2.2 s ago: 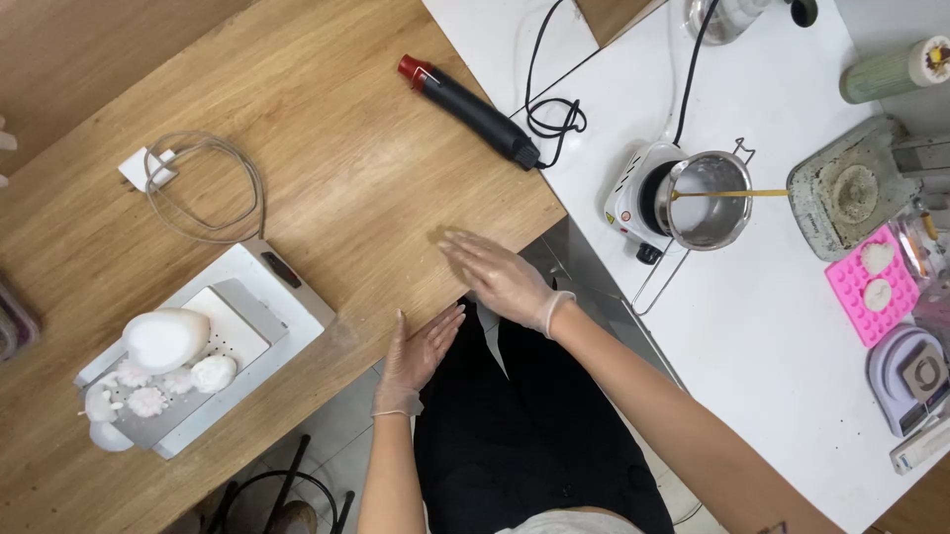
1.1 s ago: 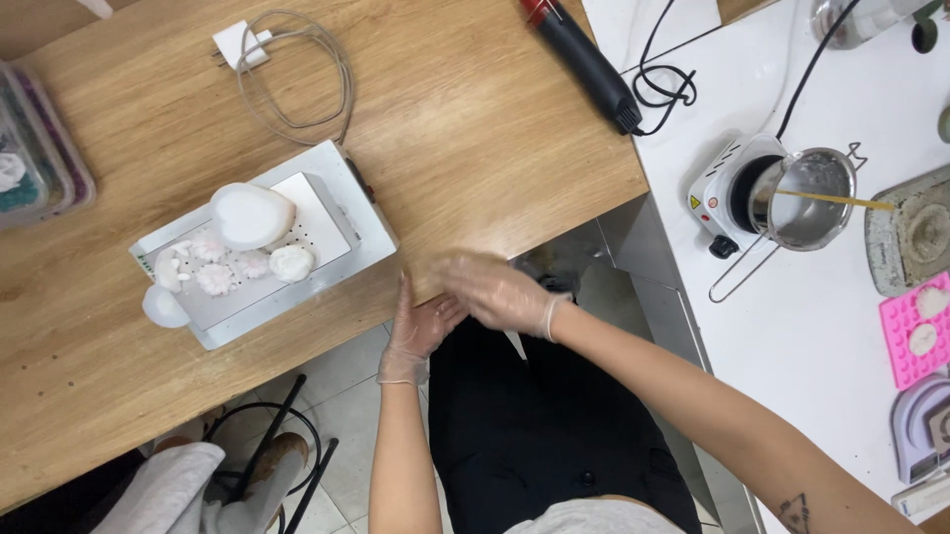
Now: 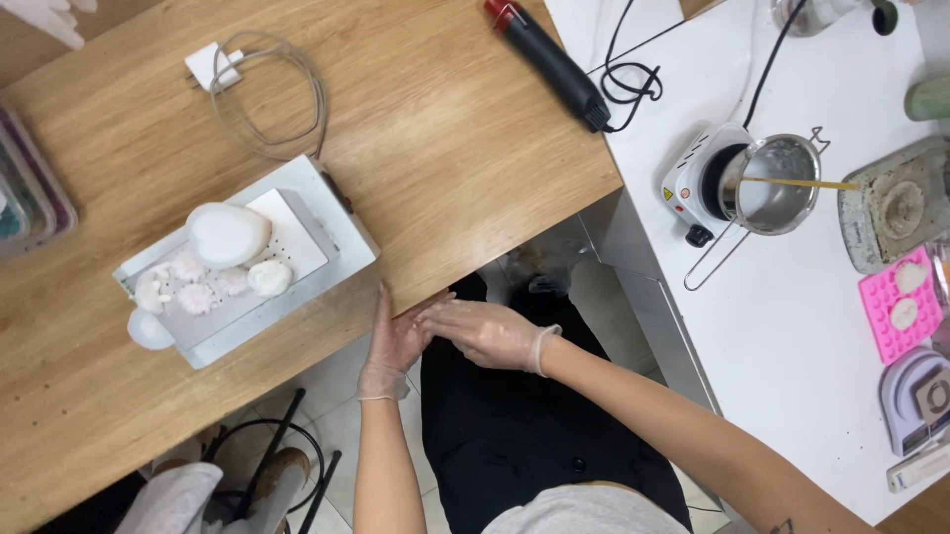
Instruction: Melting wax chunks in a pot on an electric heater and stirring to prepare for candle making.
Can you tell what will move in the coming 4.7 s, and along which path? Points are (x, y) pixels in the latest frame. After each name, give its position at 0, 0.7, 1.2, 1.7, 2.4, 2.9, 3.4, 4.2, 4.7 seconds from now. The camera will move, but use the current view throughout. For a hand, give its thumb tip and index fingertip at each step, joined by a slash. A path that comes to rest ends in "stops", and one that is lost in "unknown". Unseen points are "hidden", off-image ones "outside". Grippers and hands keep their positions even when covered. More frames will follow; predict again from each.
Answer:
left hand: (377, 285)/(440, 291) (540, 191)/(568, 194) (549, 184)/(584, 197) (528, 196)/(569, 212) (530, 194)/(557, 205) (531, 192)/(555, 205) (526, 195)/(558, 210) (459, 214)/(494, 232) (519, 240)/(548, 271)
right hand: (457, 339)/(428, 325) (559, 202)/(583, 159) (591, 219)/(602, 177) (590, 251)/(584, 212) (575, 200)/(582, 156) (578, 224)/(591, 184) (569, 236)/(577, 194) (500, 257)/(500, 226) (537, 295)/(530, 281)

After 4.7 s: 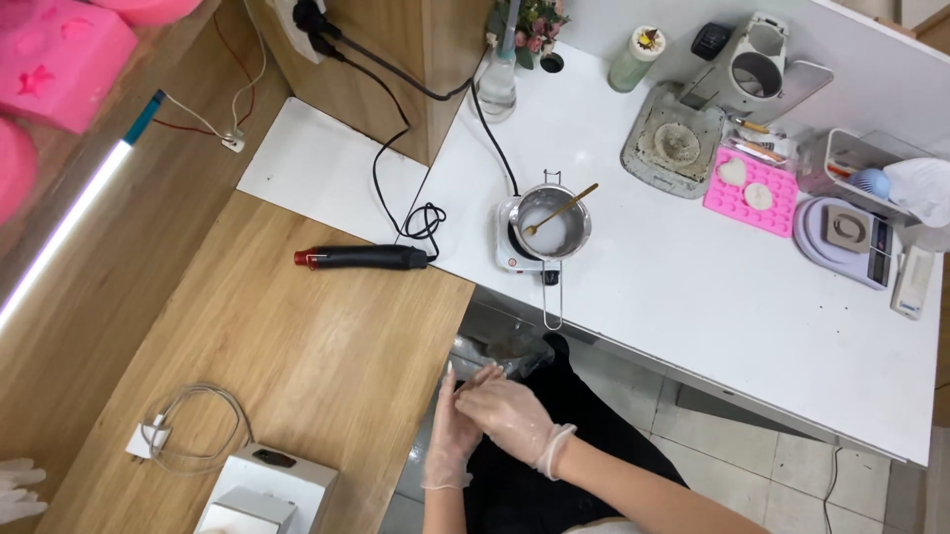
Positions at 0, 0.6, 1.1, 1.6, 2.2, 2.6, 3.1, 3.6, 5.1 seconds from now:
left hand: (447, 371)/(491, 367) (423, 347)/(474, 324) (411, 383)/(463, 366) (404, 406)/(457, 384) (398, 388)/(443, 368) (386, 354)/(458, 329) (489, 245)/(539, 237) (492, 217)/(535, 226) unknown
right hand: (475, 414)/(464, 407) (457, 326)/(428, 303) (448, 339)/(425, 316) (432, 357)/(414, 326) (442, 413)/(421, 379) (505, 383)/(484, 349) (603, 334)/(593, 279) (613, 243)/(568, 210) (680, 212)/(665, 210)

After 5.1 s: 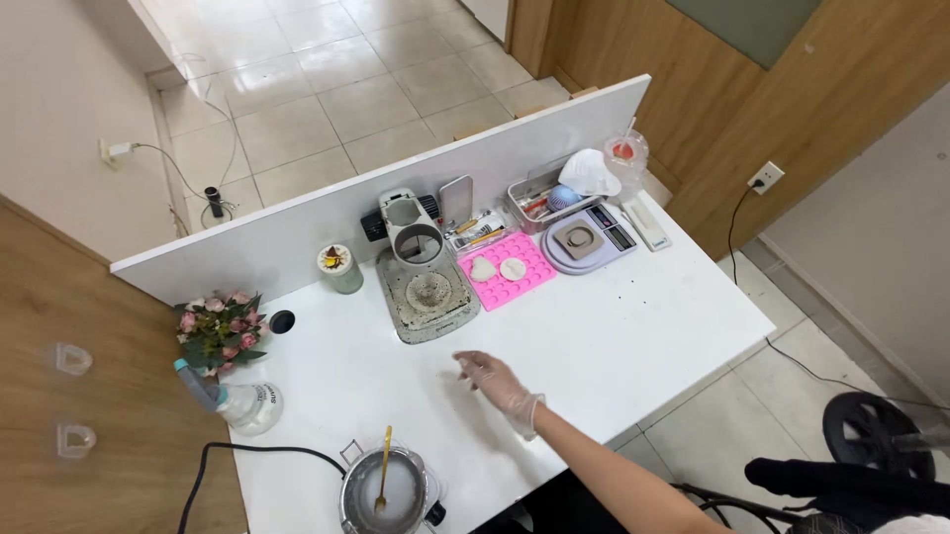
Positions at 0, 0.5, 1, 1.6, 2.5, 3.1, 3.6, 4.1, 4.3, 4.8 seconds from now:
round white wax piece: (512, 268) (512, 268) (513, 259) (460, 323) outside outside (407, 526) (378, 511) (378, 503) (370, 521)
right hand: (461, 362)/(454, 358) (510, 281)/(523, 248) (507, 272)/(510, 258) (475, 297)/(469, 322) outside (326, 508)/(338, 519) (416, 493)/(419, 515) (396, 459)/(410, 487) (396, 452)/(415, 475) (397, 424)/(413, 447)

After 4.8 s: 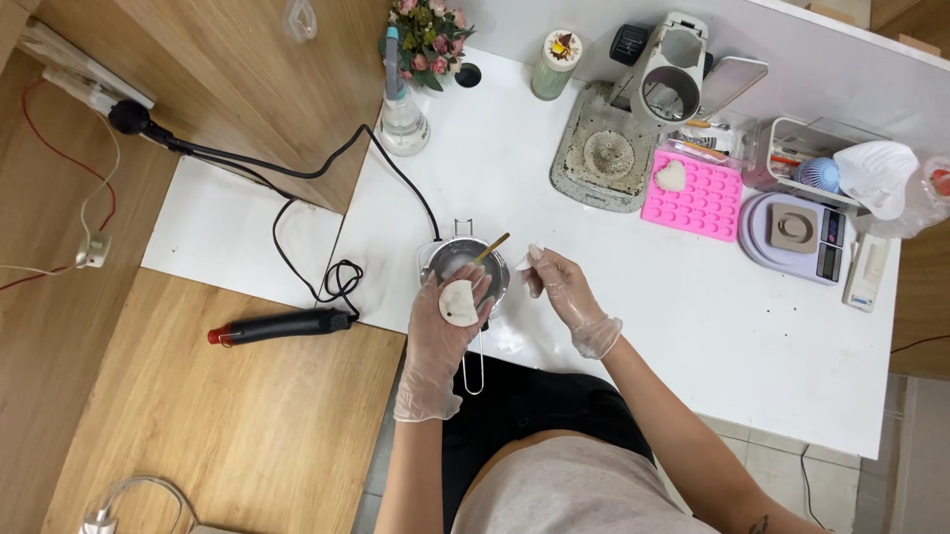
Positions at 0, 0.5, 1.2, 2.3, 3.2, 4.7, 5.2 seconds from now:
round white wax piece: (459, 303) (468, 305) (471, 352) (476, 347) (442, 308) hidden hidden
left hand: (430, 276)/(467, 269) (477, 287)/(487, 295) (478, 336)/(490, 346) (489, 344)/(497, 356) (465, 304)/(456, 308) (450, 362)/(454, 365) (391, 393)/(402, 391)
right hand: (533, 251)/(523, 279) (486, 272)/(484, 295) (481, 321)/(477, 332) (484, 330)/(478, 336) (480, 285)/(495, 282) (484, 338)/(494, 332) (490, 331)/(498, 327)

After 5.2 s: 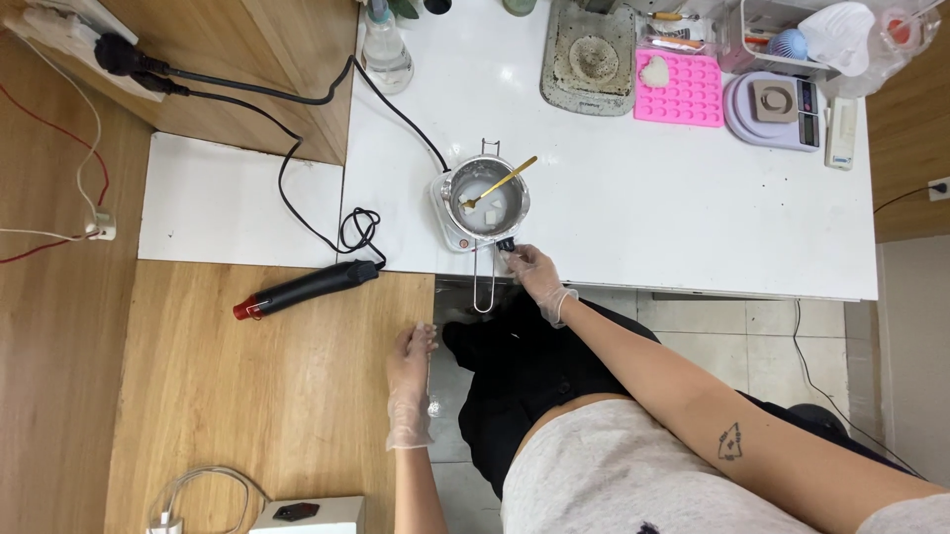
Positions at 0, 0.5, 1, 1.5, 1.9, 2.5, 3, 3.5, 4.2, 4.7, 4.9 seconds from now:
round white wax piece: hidden hidden hidden hidden hidden (415, 337) (480, 256) (501, 247) (475, 207) (474, 189) (476, 203)
left hand: (422, 328)/(430, 328) (427, 324)/(438, 325) (427, 329)/(438, 329) (426, 331)/(437, 330) (428, 336)/(439, 335) (402, 321)/(411, 308) (471, 249)/(473, 228) (510, 228)/(508, 242) (475, 181)/(482, 206) (456, 166)/(476, 182) (467, 183)/(480, 202)
right hand: (506, 256)/(510, 253) (506, 251)/(507, 260) (508, 247)/(505, 260) (509, 249)/(506, 256) (515, 241)/(502, 253) (571, 217)/(549, 229) (567, 157)/(556, 164) (512, 247)/(505, 270) (491, 199)/(489, 219) (515, 175)/(496, 200) (507, 191)/(504, 199)

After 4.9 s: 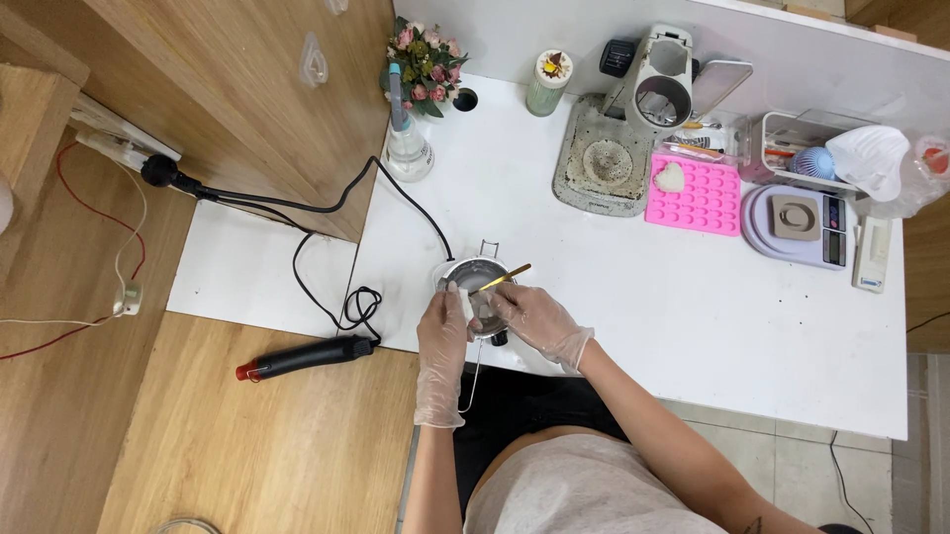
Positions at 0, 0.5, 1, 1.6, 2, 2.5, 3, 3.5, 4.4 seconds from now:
round white wax piece: (462, 304) (452, 324) (460, 355) (438, 343) (422, 318) (464, 302) (479, 306) stops
left hand: (453, 287)/(468, 301) (454, 315)/(465, 325) (443, 343)/(465, 335) (413, 339)/(440, 321) (396, 318)/(415, 289) (445, 292)/(458, 270) (469, 298)/(484, 291) (467, 296)/(478, 301) (463, 299)/(480, 298)
right hand: (493, 296)/(494, 297) (485, 269)/(503, 274) (430, 242)/(425, 242) (428, 242)/(422, 237) (453, 239)/(448, 231) (500, 294)/(492, 278) (481, 301)/(491, 301) (476, 307)/(483, 305) (479, 306)/(482, 298)

